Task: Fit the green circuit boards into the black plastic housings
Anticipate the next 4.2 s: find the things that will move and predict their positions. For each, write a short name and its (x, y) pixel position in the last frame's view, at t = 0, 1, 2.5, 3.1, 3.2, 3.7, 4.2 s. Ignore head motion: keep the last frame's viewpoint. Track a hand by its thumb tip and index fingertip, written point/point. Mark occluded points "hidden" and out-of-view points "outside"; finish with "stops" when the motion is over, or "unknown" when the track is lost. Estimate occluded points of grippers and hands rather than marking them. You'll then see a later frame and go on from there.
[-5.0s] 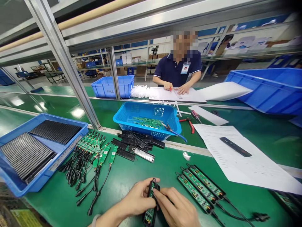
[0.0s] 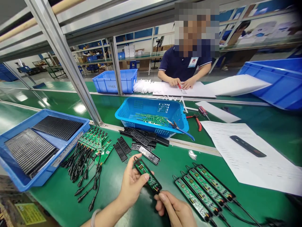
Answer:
green circuit board with cable: (147, 176) (153, 203) (143, 176) (140, 173) (140, 174) (146, 180) (146, 177)
black plastic housing: (147, 177) (154, 203) (143, 176) (139, 175) (139, 176) (146, 181) (145, 178)
left hand: (150, 174)/(140, 157) (157, 203)/(163, 177) unknown
right hand: (160, 192)/(156, 208) (163, 192)/(155, 184) (148, 181)/(144, 169) (151, 186)/(146, 178) (152, 189)/(149, 184) (153, 197)/(153, 205) (157, 212)/outside

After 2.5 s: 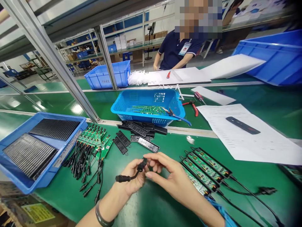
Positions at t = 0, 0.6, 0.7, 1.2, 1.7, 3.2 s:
green circuit board with cable: (143, 165) (140, 164) (140, 164) (147, 169) (146, 166) (180, 181)
black plastic housing: (143, 166) (139, 165) (139, 166) (146, 170) (146, 168) (179, 182)
right hand: (148, 170)/(143, 159) (151, 174)/(146, 167) (152, 177)/(149, 172) (154, 184)/(154, 191) (158, 197)/(164, 211) (195, 187)/(199, 169)

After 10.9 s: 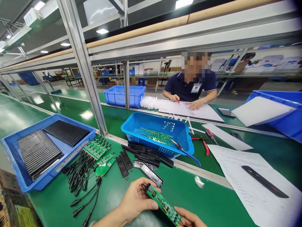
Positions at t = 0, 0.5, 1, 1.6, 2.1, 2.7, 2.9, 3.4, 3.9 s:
green circuit board with cable: (164, 206) (158, 203) (152, 208) (149, 199) (150, 200) outside outside outside outside
black plastic housing: (161, 207) (157, 204) (151, 209) (149, 200) (150, 202) outside outside outside outside
left hand: (161, 210)/(154, 185) (156, 204)/(150, 175) (158, 203)/(144, 178) (153, 193)/(143, 176) (152, 193)/(143, 174) outside/(160, 194) outside/(162, 199) outside/(165, 202) outside/(163, 205)

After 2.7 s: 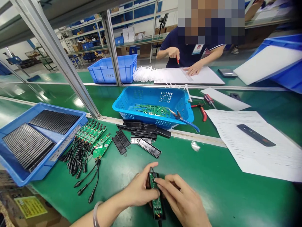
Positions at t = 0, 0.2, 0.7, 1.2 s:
left hand: (158, 195)/(158, 164) (156, 199)/(160, 167) (156, 201)/(163, 170) (159, 198)/(161, 174)
right hand: (164, 185)/(157, 181) (165, 187)/(154, 179) (164, 190)/(155, 186) (167, 179)/(166, 188)

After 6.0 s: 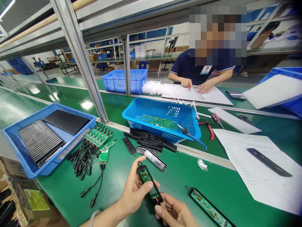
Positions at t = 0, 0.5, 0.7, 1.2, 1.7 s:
green circuit board with cable: (150, 185) (153, 203) (154, 210) (154, 211) (153, 203)
black plastic housing: (150, 186) (154, 204) (156, 211) (155, 212) (155, 204)
left hand: (155, 182)/(143, 158) (157, 205)/(159, 174) (156, 213)/(162, 180) (156, 213)/(161, 181) (156, 208)/(159, 181)

